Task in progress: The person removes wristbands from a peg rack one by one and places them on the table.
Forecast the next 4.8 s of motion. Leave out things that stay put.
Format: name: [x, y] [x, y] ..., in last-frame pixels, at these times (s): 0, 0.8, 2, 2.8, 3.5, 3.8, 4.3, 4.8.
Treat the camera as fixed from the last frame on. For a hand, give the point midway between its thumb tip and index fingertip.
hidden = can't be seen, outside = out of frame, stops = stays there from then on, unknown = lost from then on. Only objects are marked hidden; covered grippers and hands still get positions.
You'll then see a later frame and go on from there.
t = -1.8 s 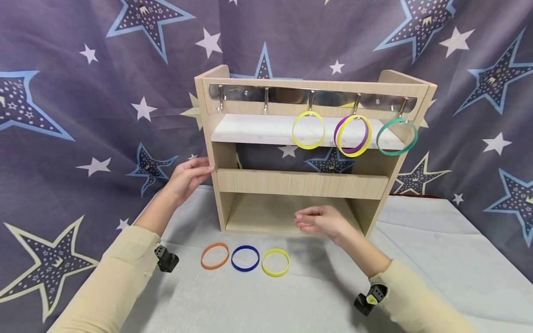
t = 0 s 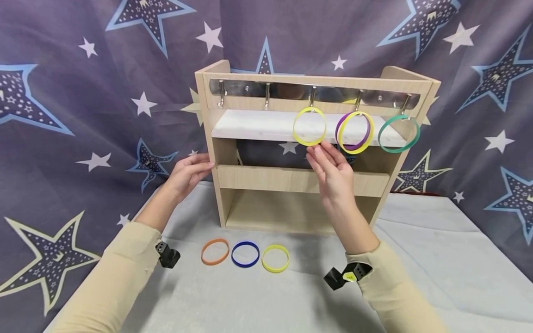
yellow wristband: [310, 127] [310, 127] [309, 126] [314, 120] [297, 171] [297, 192] [296, 210] [298, 225]
right hand: [310, 146] [304, 147] [305, 140] [310, 135] [301, 171] [301, 188] [302, 208] [303, 222]

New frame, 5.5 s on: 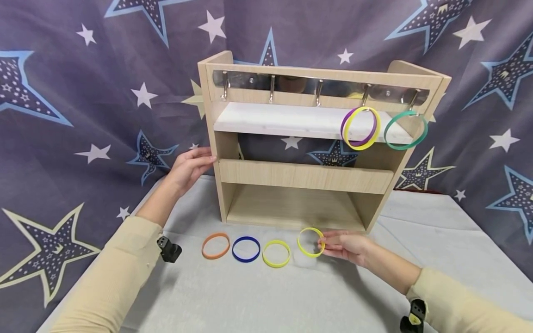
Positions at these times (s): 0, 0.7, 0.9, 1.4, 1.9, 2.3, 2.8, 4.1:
yellow wristband: [311, 242] [307, 254] stops
right hand: [313, 237] [308, 248] [307, 249] [313, 248] [321, 236] [330, 213] [354, 183] [380, 139]

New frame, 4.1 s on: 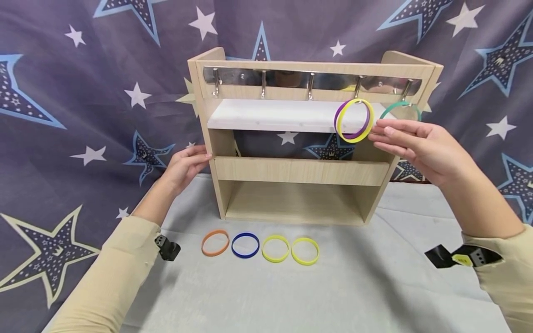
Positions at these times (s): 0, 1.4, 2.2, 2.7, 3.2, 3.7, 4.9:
yellow wristband: [355, 120] [354, 122] [354, 117] [356, 122] [350, 148] [345, 169] [335, 209]
right hand: [373, 131] [362, 127] [363, 117] [363, 120] [358, 146] [350, 165] [338, 203]

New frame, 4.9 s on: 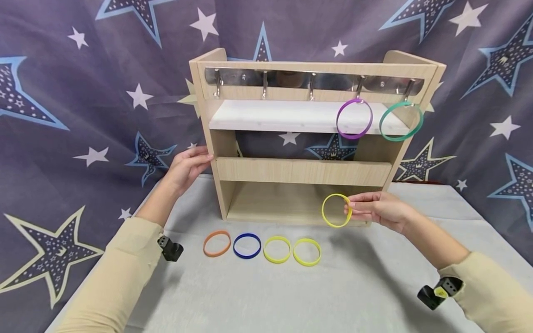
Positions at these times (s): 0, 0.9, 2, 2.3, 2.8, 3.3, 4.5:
yellow wristband: [336, 210] [341, 235] [337, 254] stops
right hand: [340, 204] [340, 227] [337, 244] [337, 236] [341, 205] [344, 173] [366, 123]

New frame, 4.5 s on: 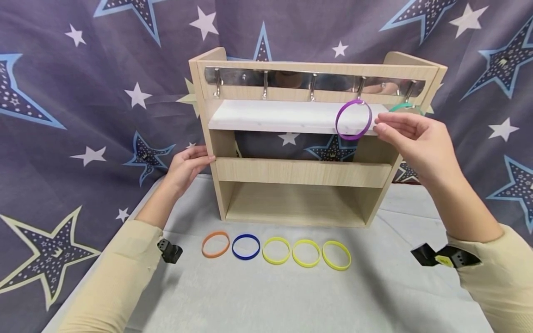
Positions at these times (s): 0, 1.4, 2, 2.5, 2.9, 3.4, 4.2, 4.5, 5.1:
purple wristband: [354, 120] [355, 121] [359, 115] [357, 130] [352, 152] [347, 177] [352, 191] [354, 195] [360, 217]
right hand: [367, 124] [360, 122] [366, 113] [364, 128] [361, 149] [355, 174] [360, 189] [363, 194] [367, 211]

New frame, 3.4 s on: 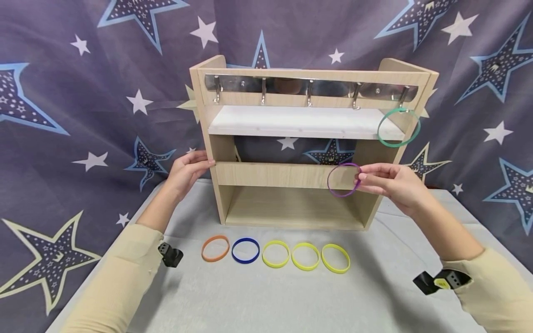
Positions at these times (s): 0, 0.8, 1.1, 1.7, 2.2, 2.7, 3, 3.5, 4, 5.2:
purple wristband: [344, 179] [349, 193] [351, 197] [357, 219] [364, 237] [363, 258] stops
right hand: [352, 176] [357, 192] [360, 197] [364, 213] [370, 230] [363, 252] [364, 253] [370, 237] [381, 210] [400, 144]

